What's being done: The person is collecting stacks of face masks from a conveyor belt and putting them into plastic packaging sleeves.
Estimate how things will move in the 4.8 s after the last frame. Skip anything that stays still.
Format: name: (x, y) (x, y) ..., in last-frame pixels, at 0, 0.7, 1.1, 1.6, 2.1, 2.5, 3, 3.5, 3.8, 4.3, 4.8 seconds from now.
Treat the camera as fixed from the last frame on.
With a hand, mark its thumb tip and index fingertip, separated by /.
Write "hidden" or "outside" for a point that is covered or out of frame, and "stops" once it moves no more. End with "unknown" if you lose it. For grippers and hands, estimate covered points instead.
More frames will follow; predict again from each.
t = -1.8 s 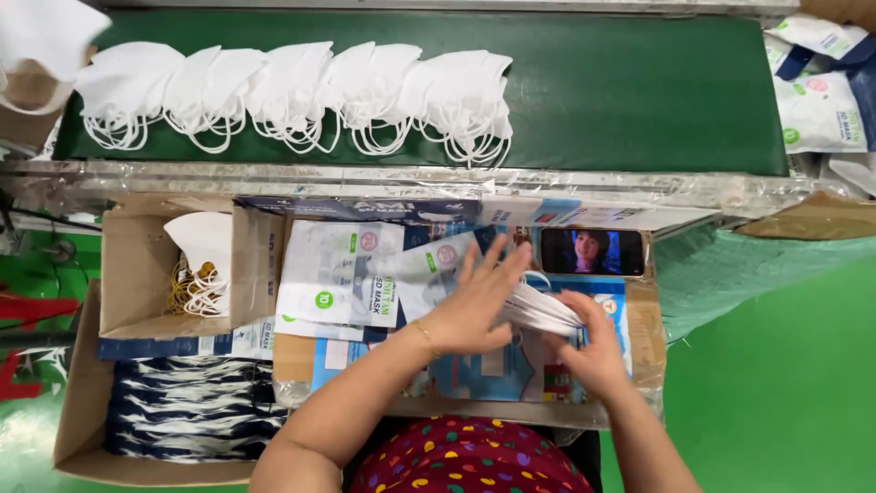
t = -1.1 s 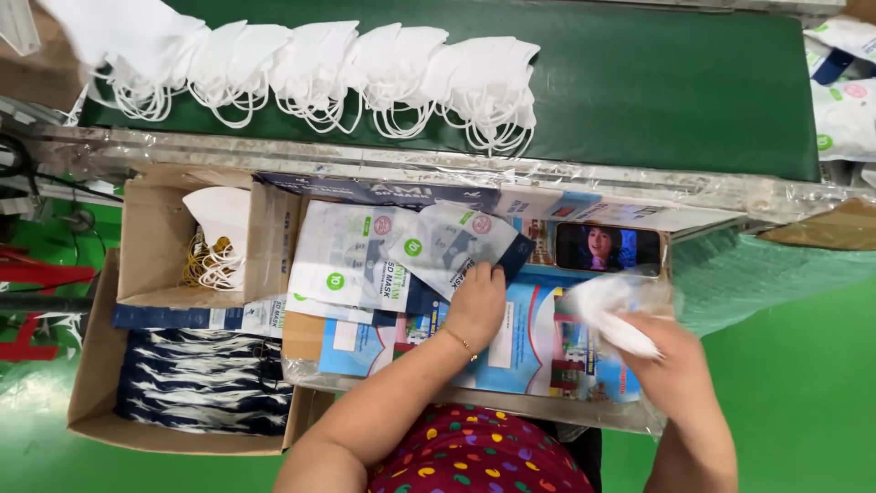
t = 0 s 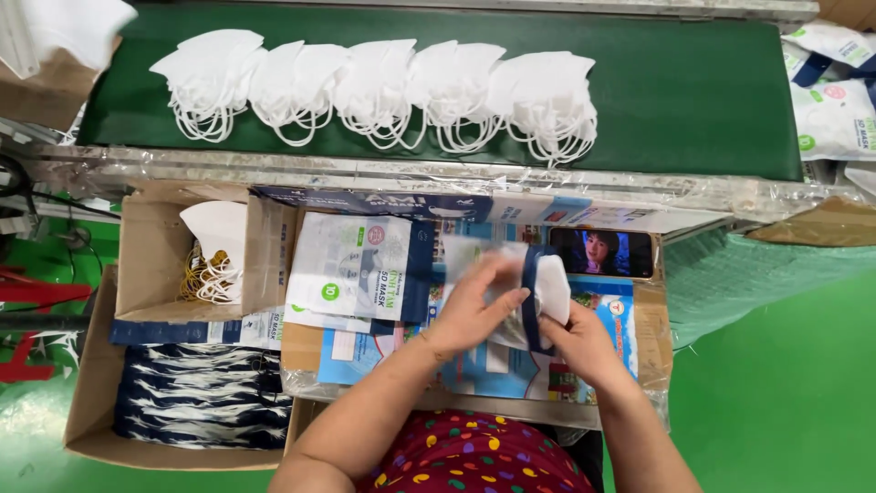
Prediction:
stack of white masks: (545, 99) (545, 99) (569, 99) (654, 161) (498, 304) (529, 347) (543, 316) (464, 320) (492, 293) hidden hidden
white and navy plastic sleeve: (495, 293) (501, 353) (683, 205) (748, 103) stops
white and navy plastic sleeve: (363, 267) (363, 267) (363, 267) (363, 267) (363, 267) (340, 276) (341, 275) (396, 264) (424, 289) (469, 344) (492, 332)
left hand: (523, 290)/(521, 283) (529, 320)/(528, 311) (575, 175)/(561, 114) (600, 188)/(609, 152) (481, 333)/(501, 257) (414, 280)/(408, 257) (417, 278)/(407, 259) (451, 307)/(442, 289) (475, 298)/(464, 299) (501, 338)/(495, 312) (510, 312)/(495, 309)
right hand: (539, 324)/(532, 311) (532, 323)/(531, 319) (709, 273)/(683, 250) (639, 280)/(653, 244) (491, 334)/(520, 270) (551, 351)/(544, 332) (555, 314)/(551, 297) (476, 314)/(480, 298) (487, 321)/(486, 295) (514, 351)/(508, 336) (521, 323)/(515, 314)

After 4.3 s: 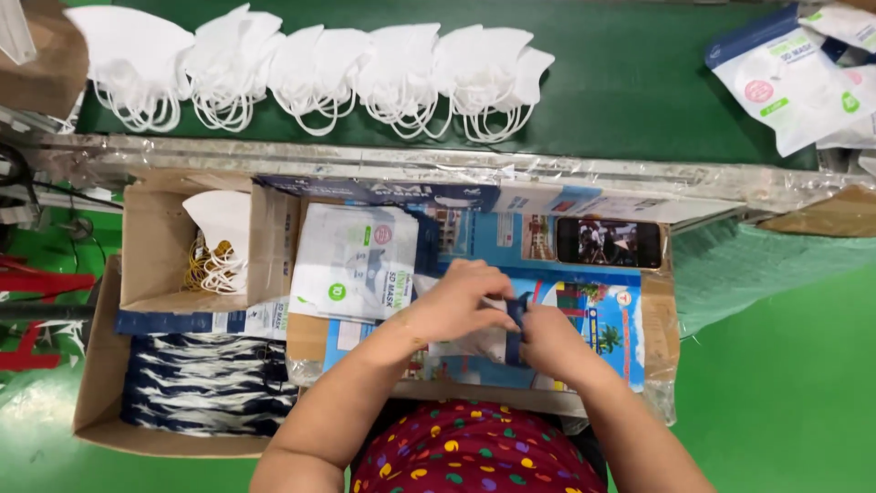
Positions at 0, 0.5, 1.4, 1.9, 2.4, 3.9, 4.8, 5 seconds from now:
stack of white masks: (490, 77) (490, 77) (541, 267) (508, 303) (551, 272) (502, 304) hidden hidden
stack of white masks: (398, 75) (398, 75) (398, 75) (398, 75) (398, 75) (398, 75) (398, 75) (495, 74)
white and navy plastic sleeve: (479, 333) (503, 321) (782, 72) hidden hidden hidden hidden hidden
white and navy plastic sleeve: (363, 263) (363, 263) (363, 263) (363, 263) (346, 269) (440, 333) (606, 203) (693, 91)
left hand: (511, 328)/(505, 302) (521, 301)/(506, 299) (518, 299)/(518, 246) (489, 324)/(511, 270) (423, 283)/(423, 275) (474, 315)/(471, 286) (485, 186)/(471, 144) (506, 114)/(494, 48)
right hand: (522, 342)/(516, 327) (530, 314)/(524, 305) (566, 290)/(573, 259) (490, 319)/(495, 283) (540, 300)/(546, 293) (513, 336)/(504, 332) (648, 258)/(619, 244) (578, 271)/(565, 254)

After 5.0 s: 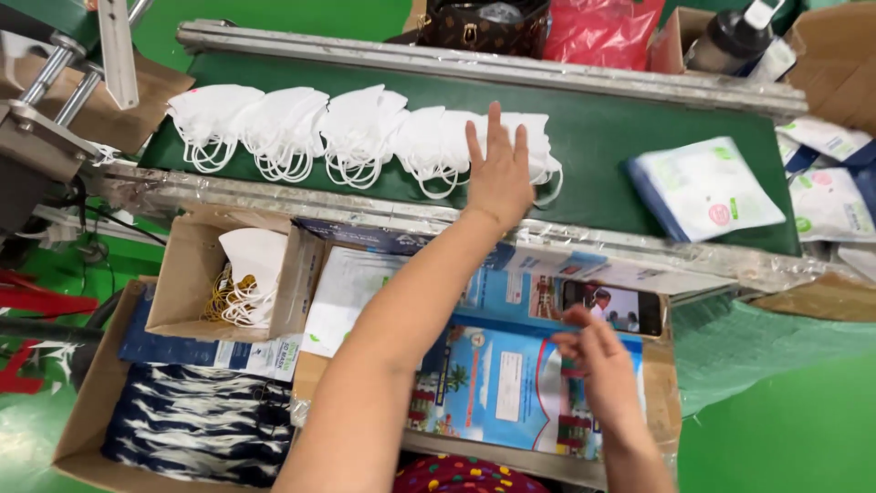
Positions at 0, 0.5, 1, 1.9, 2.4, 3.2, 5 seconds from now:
stack of white masks: (517, 148) (548, 319) (514, 361) (570, 389) (473, 352) hidden hidden
white and navy plastic sleeve: (349, 299) (349, 299) (349, 299) (359, 311) (401, 305) (478, 374) hidden
left hand: (525, 182)/(517, 127) (524, 338)/(530, 297) (492, 378)/(510, 341) (430, 328)/(428, 318) (470, 361)/(459, 335) (501, 387)/(498, 370) (415, 348)/(436, 304)
right hand: (587, 329)/(575, 312) (567, 333)/(567, 310) (493, 376)/(514, 323) (527, 351)/(534, 346) (486, 351)/(495, 334) (512, 399)/(509, 385) unknown

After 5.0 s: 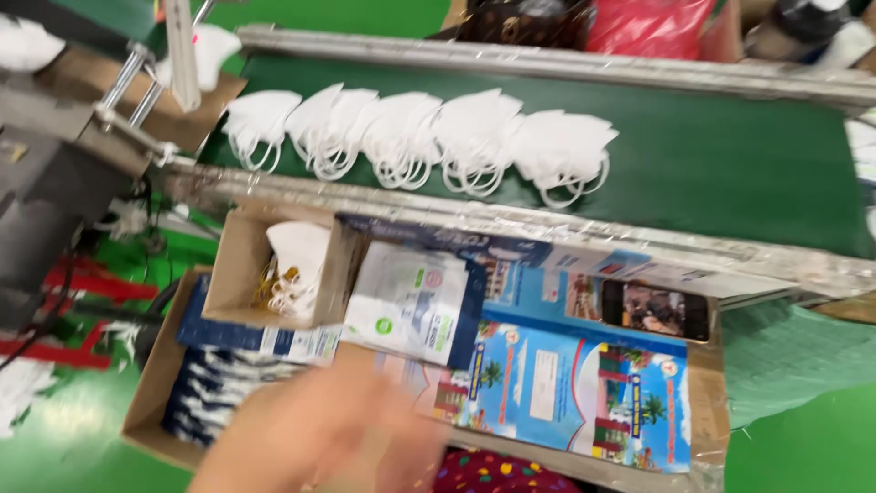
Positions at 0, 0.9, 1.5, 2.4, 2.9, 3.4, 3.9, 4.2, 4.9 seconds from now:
stack of white masks: (563, 151) (534, 336) (516, 360) (582, 340) (526, 387) (537, 345) hidden hidden hidden
stack of white masks: (478, 137) (478, 137) (478, 137) (478, 137) (478, 137) (478, 137) (478, 137) (478, 137) (553, 132)
white and navy plastic sleeve: (415, 304) (415, 304) (415, 304) (399, 307) (428, 312) (469, 321) (504, 377) (509, 396) (829, 185)
left hand: (449, 343)/(471, 300) (506, 356)/(510, 308) (488, 376)/(503, 315) (459, 332)/(454, 319) (482, 324)/(473, 321) (511, 344)/(503, 335) (537, 376)/(529, 353) (532, 368)/(528, 356) (551, 160)/(552, 127)

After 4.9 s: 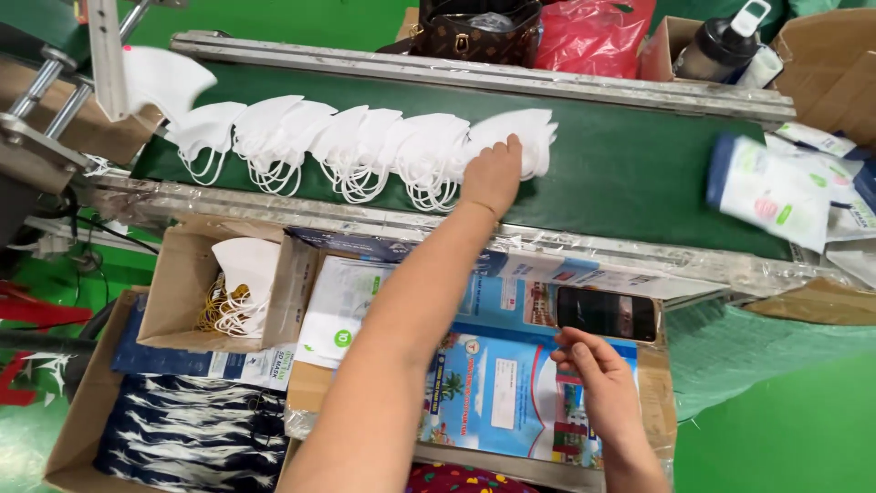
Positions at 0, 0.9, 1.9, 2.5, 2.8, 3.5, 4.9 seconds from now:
stack of white masks: (513, 142) (500, 351) (615, 424) (489, 366) (503, 350) hidden hidden
stack of white masks: (430, 156) (430, 156) (430, 156) (430, 156) (430, 156) (430, 156) (494, 358)
white and navy plastic sleeve: (345, 311) (345, 311) (353, 330) (409, 323) (412, 353) (433, 414) hidden
left hand: (513, 170)/(512, 137) (479, 358)/(499, 309) (423, 327)/(418, 324) (459, 361)/(453, 356) (477, 358)/(473, 346) (486, 370)/(480, 364) (469, 392)/(486, 322)
right hand: (579, 345)/(567, 330) (497, 374)/(500, 336) (556, 373)/(560, 361) (491, 359)/(500, 348) (496, 377)/(492, 364) (499, 379)/(496, 358) (489, 388)/(511, 332)

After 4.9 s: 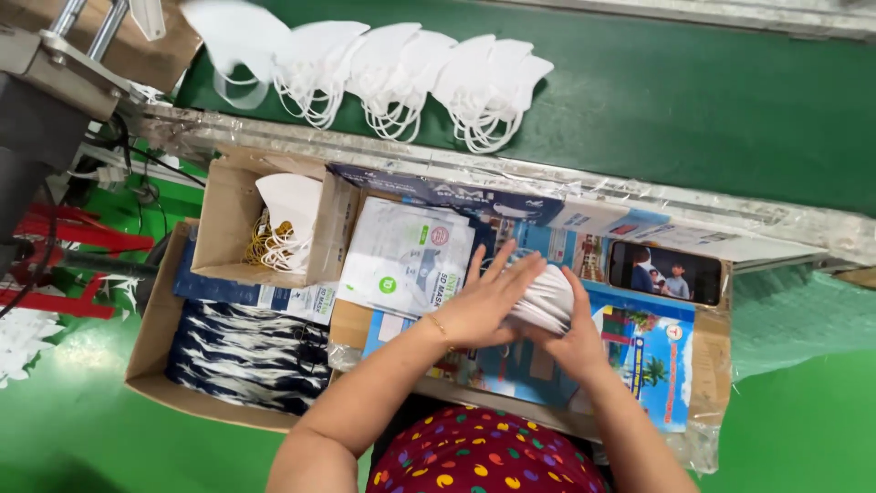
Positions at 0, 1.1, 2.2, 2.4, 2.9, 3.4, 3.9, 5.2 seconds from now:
stack of white masks: (543, 297) (572, 316) (538, 295) (540, 298) hidden hidden hidden hidden
stack of white masks: (489, 88) (489, 88) (489, 88) (489, 88) (489, 88) (489, 88) (489, 88) (553, 312)
white and navy plastic sleeve: (411, 257) (416, 273) (473, 287) (498, 329) (502, 343) (497, 353) (608, 250) (817, 104)
left hand: (512, 329)/(538, 260) (474, 285)/(467, 274) (514, 299)/(508, 292) (513, 307)/(509, 266) (519, 334)/(517, 305) (527, 318)/(524, 307) (510, 218)/(508, 193) (522, 322)/(551, 276)
right hand: (532, 327)/(562, 273) (578, 324)/(580, 302) (525, 321)/(520, 304) (534, 327)/(530, 306) (541, 349)/(529, 337) (556, 323)/(551, 294) (642, 279)/(629, 277) (550, 323)/(551, 293)

